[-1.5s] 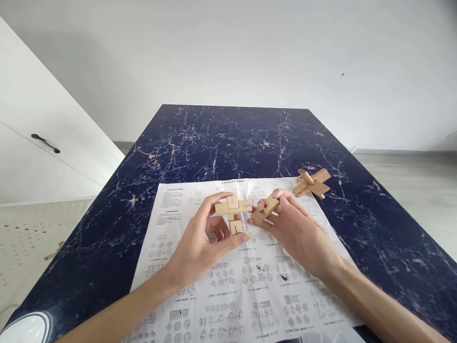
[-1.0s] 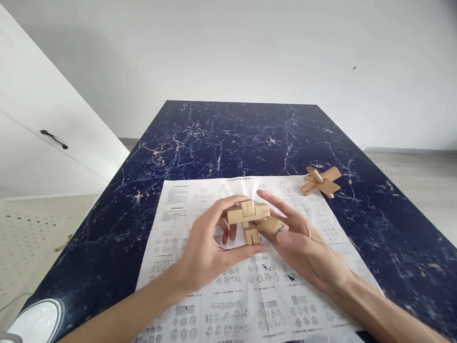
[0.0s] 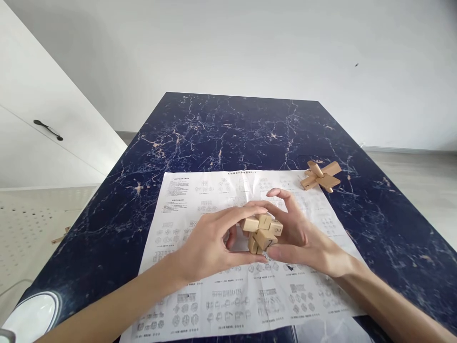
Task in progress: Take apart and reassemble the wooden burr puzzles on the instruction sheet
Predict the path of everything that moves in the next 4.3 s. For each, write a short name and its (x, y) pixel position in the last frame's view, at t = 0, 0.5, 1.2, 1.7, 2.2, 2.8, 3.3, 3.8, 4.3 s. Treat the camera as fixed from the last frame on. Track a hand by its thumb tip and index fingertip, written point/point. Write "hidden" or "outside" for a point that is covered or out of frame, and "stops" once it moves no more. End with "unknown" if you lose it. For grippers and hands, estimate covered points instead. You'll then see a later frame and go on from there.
pale chunky wooden burr puzzle: (261, 232) (252, 217) (252, 223) (249, 221) (255, 229) (253, 224) (323, 204) stops
pale notched wooden block marked 2: (265, 239) (254, 221) (257, 222) (257, 222) (256, 230) (260, 233) hidden hidden hidden
left hand: (268, 266)/(267, 216) (270, 252)/(259, 198) (272, 265)/(262, 210) (271, 257)/(258, 204) (273, 272)/(265, 213) (269, 257)/(267, 199) (244, 232)/(242, 201) (155, 282)/(141, 236) (151, 285)/(143, 238)
right hand: (267, 254)/(267, 200) (270, 221)/(264, 196) (265, 226)/(276, 237) (261, 223)/(258, 225) (264, 231)/(269, 241) (269, 216)/(276, 251) (335, 214)/(338, 221) (326, 308)/(309, 299) (340, 335)/(309, 303)

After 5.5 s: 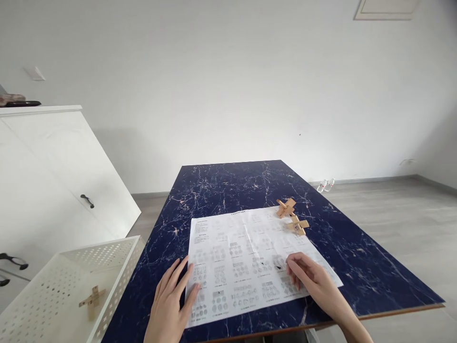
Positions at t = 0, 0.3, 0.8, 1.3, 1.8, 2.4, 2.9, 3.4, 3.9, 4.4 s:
brown flat-slat wooden burr puzzle: (286, 208) (286, 208) (286, 208) (286, 208) (286, 208) (287, 205) (249, 214) (242, 229) (245, 231) (247, 231)
left hand: (197, 286)/(195, 262) (195, 287)/(194, 260) (195, 284)/(193, 257) (192, 284)/(193, 261) (203, 257)/(200, 238) (238, 228)/(239, 217) (248, 236)/(236, 207) (256, 249)/(243, 212) (258, 254)/(247, 214) (259, 256)/(249, 214)
right hand: (289, 261)/(287, 270) (288, 262)/(286, 269) (289, 259)/(286, 270) (288, 262)/(286, 275) (287, 259)/(285, 273) (290, 204)/(295, 212) (256, 208)/(259, 216) (250, 222)/(256, 235) (249, 226)/(261, 241) (249, 228)/(260, 244)

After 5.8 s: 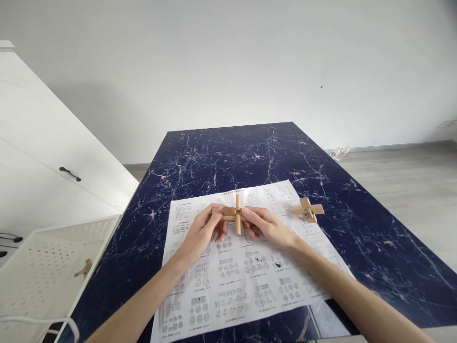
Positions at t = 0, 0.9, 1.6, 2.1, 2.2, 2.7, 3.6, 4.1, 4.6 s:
brown flat-slat wooden burr puzzle: (236, 213) (233, 205) (226, 204) (228, 204) (228, 204) (230, 206) stops
flat wooden slat with open notch: hidden hidden (251, 211) (241, 210) stops
left hand: (225, 208)/(232, 214) (222, 204)/(226, 210) (215, 204)/(219, 209) (216, 206)/(215, 217) (218, 207)/(216, 217) (221, 209)/(220, 219) (220, 211)/(219, 221) stops
right hand: (241, 209)/(249, 230) (238, 210)/(249, 208) (247, 213)/(245, 207) (243, 210)/(242, 204) (239, 216)/(236, 211) (237, 217)/(236, 222) stops

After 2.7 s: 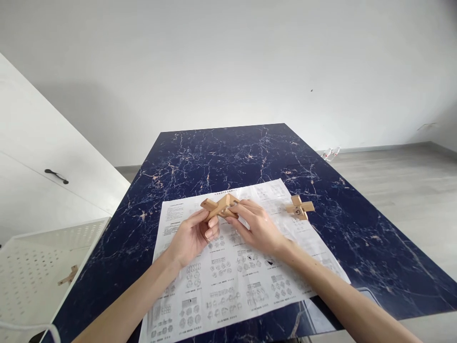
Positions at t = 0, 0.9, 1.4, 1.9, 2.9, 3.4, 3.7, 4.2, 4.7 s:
brown flat-slat wooden burr puzzle: (222, 206) (220, 209) (220, 210) (219, 210) (212, 217) (212, 217) (209, 217) (207, 215) (210, 204)
flat wooden slat with open notch: hidden hidden hidden hidden (226, 222) (225, 220) (223, 220) (222, 219) (240, 191)
left hand: (212, 209)/(211, 218) (212, 211)/(210, 221) (210, 211)/(210, 220) (211, 212)/(207, 222) (205, 209)/(216, 232) (205, 208)/(216, 227) (206, 211)/(215, 222) (205, 210)/(212, 222) (207, 203)/(215, 203)
right hand: (229, 217)/(228, 222) (229, 218)/(228, 221) (230, 217)/(228, 221) (230, 218)/(228, 222) (231, 224)/(226, 226) (231, 223)/(226, 223) (231, 222)/(227, 224) (232, 221)/(229, 222) (248, 196)/(251, 205)

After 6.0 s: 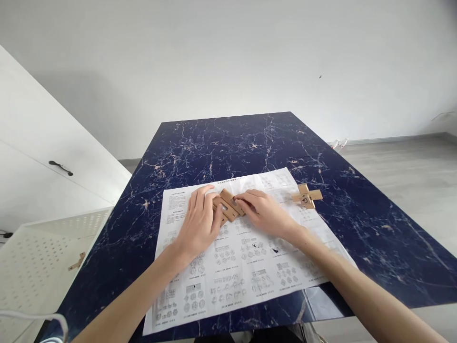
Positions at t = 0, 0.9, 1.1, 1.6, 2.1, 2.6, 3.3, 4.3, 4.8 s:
pale chunky wooden burr puzzle: (306, 196) (306, 196) (306, 196) (306, 196) (301, 194) (231, 190) (232, 197) (230, 193) (235, 190)
brown flat-slat wooden burr puzzle: (224, 209) (192, 199) (186, 199) (180, 205) (169, 203) stops
flat wooden slat with open notch: (231, 201) hidden hidden hidden (171, 202) stops
flat wooden slat with open notch: (239, 203) hidden hidden hidden (176, 193) stops
left hand: (222, 208)/(223, 201) (199, 197)/(194, 192) (193, 197)/(188, 193) (192, 209)/(186, 193) (247, 207)/(251, 201) (237, 197)/(235, 181) (233, 188)/(238, 203) (223, 190)/(239, 193) (229, 189)/(242, 188)
right hand: (239, 201)/(235, 206) (236, 206)/(229, 205) (237, 207)/(230, 206) (269, 201)/(259, 197) (311, 193)/(310, 192) (242, 184)/(245, 189) (240, 201)/(243, 210) (234, 205)/(241, 208) (243, 200)/(248, 210)

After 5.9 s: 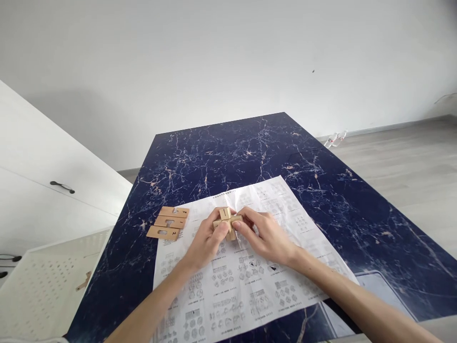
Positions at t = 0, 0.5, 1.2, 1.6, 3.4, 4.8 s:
pale notched wooden block marked 1: hidden hidden hidden hidden (185, 215) (215, 210)
left hand: (229, 218)/(237, 215) (235, 224)/(234, 213) (243, 240)/(234, 206) (243, 236)/(236, 204) (196, 219)/(184, 210) (219, 197)/(215, 208)
right hand: (235, 222)/(242, 232) (237, 221)/(242, 230) (238, 213)/(250, 232) (241, 212)/(253, 227) unknown

